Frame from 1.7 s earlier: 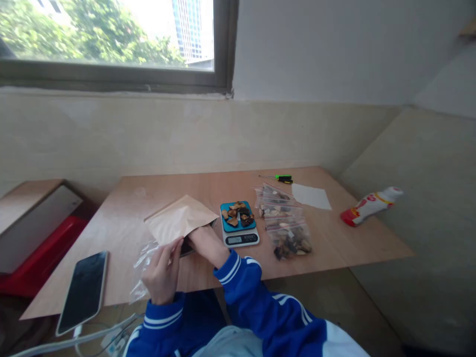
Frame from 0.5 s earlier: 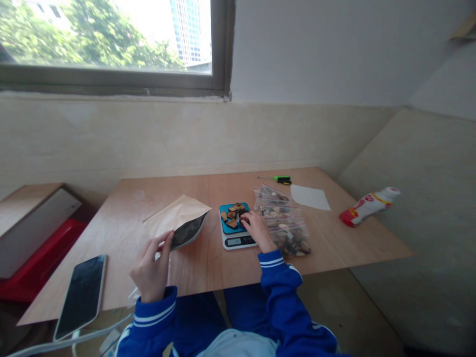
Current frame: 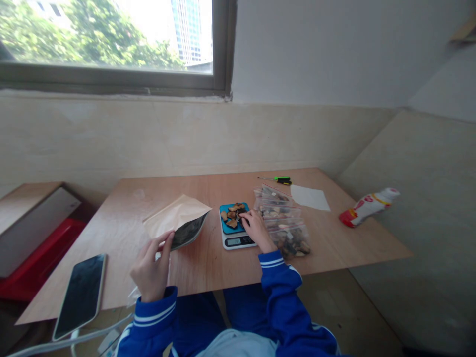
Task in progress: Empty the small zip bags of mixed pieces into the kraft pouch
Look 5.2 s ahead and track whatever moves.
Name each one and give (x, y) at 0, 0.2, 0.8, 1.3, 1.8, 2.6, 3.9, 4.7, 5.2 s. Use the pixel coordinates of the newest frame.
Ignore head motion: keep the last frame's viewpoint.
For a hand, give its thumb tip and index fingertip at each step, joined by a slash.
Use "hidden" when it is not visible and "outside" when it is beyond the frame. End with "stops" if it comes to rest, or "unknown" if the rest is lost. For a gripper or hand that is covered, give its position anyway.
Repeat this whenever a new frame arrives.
clear zip bag: (140, 276) (140, 276) (140, 276) (140, 276) (140, 276) (153, 268) (182, 259) (187, 244) (196, 262)
left hand: (172, 237)/(170, 234) (172, 238)/(170, 234) (171, 238)/(169, 234) (173, 237)/(171, 233) (178, 235)/(178, 231) (154, 293)/(155, 274) (185, 264)/(184, 263) (179, 253)/(182, 252) (175, 254)/(185, 256)
right hand: (243, 218)/(239, 216) (244, 218)/(239, 216) (245, 216)/(241, 216) (263, 210)/(256, 207) (264, 212)/(256, 209) (264, 215)/(256, 213) (259, 227)/(256, 223) (260, 231)/(257, 228) (261, 227)/(259, 228)

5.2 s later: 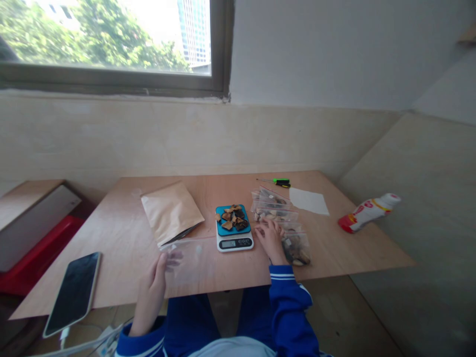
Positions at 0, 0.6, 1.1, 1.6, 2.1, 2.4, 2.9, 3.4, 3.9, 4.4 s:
clear zip bag: (187, 264) (193, 266) (193, 266) (193, 266) (197, 270) (188, 254) (203, 237) (209, 237) (224, 234) (223, 227)
left hand: (166, 255)/(177, 257) (164, 254)/(160, 246) (175, 231)/(175, 224) (173, 228)/(171, 221) (189, 255)/(191, 251) (200, 266)/(201, 255) (206, 263)/(208, 253) (212, 268)/(216, 259) (214, 265)/(211, 250) (204, 250)/(204, 252)
right hand: (257, 229)/(255, 230) (252, 227)/(249, 228) (208, 233)/(206, 235) (217, 249)/(213, 249) (215, 270)/(214, 271) (204, 261)/(202, 263) (215, 251)/(211, 244) (218, 246)/(219, 247) (217, 252)/(218, 257) (238, 232)/(240, 240)

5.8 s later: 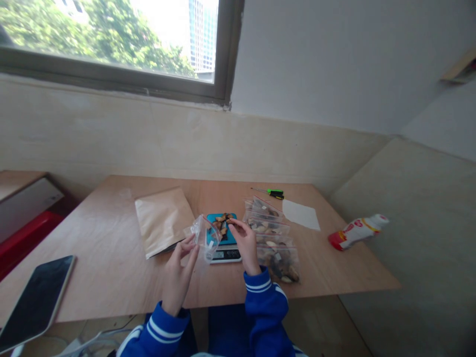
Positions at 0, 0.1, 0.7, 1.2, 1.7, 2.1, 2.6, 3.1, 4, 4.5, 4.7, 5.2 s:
clear zip bag: (205, 236) (205, 235) (204, 237) (204, 237) (205, 238) (204, 241) (208, 241) (206, 241) (206, 244) (206, 244) (205, 250) (205, 250)
right hand: (230, 225)/(229, 220) (226, 224)/(224, 219) (227, 229)/(223, 223) (220, 234)/(217, 231) (231, 230)/(229, 225) (219, 229)/(213, 222) (228, 240)/(227, 235) (220, 230)/(219, 223) (232, 223)/(226, 218) (218, 222)/(216, 213) (222, 220)/(218, 213) (230, 224)/(229, 220)

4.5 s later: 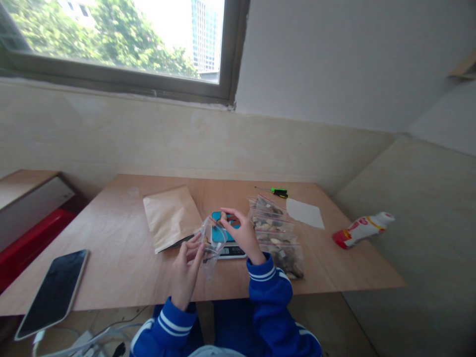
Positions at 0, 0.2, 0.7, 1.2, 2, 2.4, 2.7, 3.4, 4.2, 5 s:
clear zip bag: (213, 240) (211, 245) (212, 246) (211, 246) (209, 245) (206, 245) (202, 242) (201, 241) (207, 244) (207, 258)
pile of dried brown pieces: (227, 219) (227, 219) (227, 219) (227, 219) (226, 215) (206, 231) (204, 238) (202, 237) (210, 243) (209, 264)
left hand: (204, 246)/(201, 250) (203, 247)/(199, 251) (202, 247)/(198, 250) (201, 247)/(198, 250) (197, 248)/(194, 251) (197, 247)/(194, 249) (195, 247)/(192, 249) (190, 249)/(187, 250) (189, 249)/(187, 249) (180, 244)/(193, 240)
right hand: (224, 219)/(221, 210) (227, 217)/(223, 210) (235, 222)/(234, 218) (225, 217)/(222, 211) (226, 220)/(227, 210) (215, 229)/(211, 213) (222, 221)/(215, 219) (221, 218)/(222, 218) (224, 220)/(216, 214) (227, 224)/(228, 230)

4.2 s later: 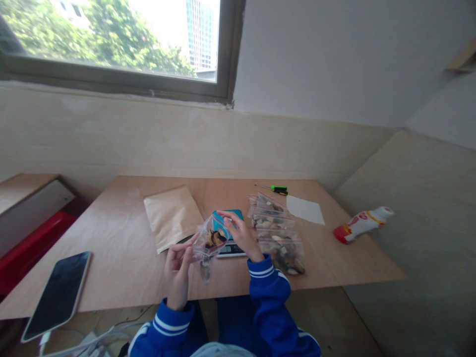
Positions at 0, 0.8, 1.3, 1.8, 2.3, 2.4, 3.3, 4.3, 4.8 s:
clear zip bag: (209, 243) (209, 257) (212, 247) (212, 248) (213, 247) (212, 247) (214, 245) stops
pile of dried brown pieces: (213, 241) (213, 261) (214, 251) (213, 252) (213, 251) (212, 251) (214, 249) stops
left hand: (191, 248)/(189, 248) (182, 243)/(194, 239) (188, 244)/(191, 245) (186, 237)/(185, 238) (186, 237)/(184, 236) (185, 237)/(183, 237) (187, 239)/(187, 240) (192, 240)/(192, 238) (196, 240)/(197, 243)
right hand: (225, 218)/(217, 213) (228, 222)/(229, 228) (238, 221)/(238, 228) (238, 227)/(234, 227) (240, 229)/(235, 229) (240, 229)/(235, 228) (243, 227)/(238, 229) (237, 232)/(235, 234) (235, 233)/(233, 237)

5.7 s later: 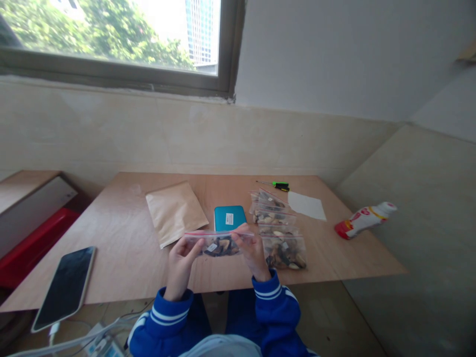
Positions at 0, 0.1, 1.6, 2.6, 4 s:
right hand: (233, 234)/(230, 236) (233, 233)/(231, 236) (226, 237)/(225, 235) (223, 237)/(220, 232) (221, 239)/(219, 238)

